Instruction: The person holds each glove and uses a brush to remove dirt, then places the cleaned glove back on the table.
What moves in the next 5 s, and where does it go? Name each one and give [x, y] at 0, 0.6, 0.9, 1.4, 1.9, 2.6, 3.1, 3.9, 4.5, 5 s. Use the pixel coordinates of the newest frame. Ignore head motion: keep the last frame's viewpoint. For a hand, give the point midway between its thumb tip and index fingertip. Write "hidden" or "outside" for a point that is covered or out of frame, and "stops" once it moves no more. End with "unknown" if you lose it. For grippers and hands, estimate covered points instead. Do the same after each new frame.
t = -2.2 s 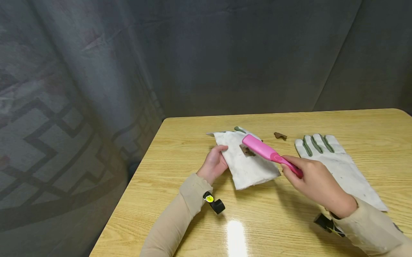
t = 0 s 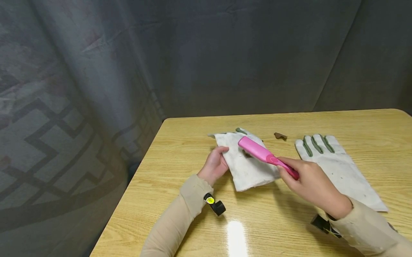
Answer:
pink brush: [265, 155] [270, 153] [270, 152] [263, 155] [268, 154] [271, 152] [268, 154] [273, 152] stops

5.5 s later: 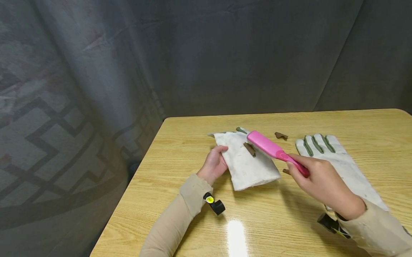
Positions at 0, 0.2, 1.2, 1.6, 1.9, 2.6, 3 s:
brown clump of dirt: [250, 149] [252, 154] [251, 146] [252, 147] [254, 147] [256, 146] [259, 148]

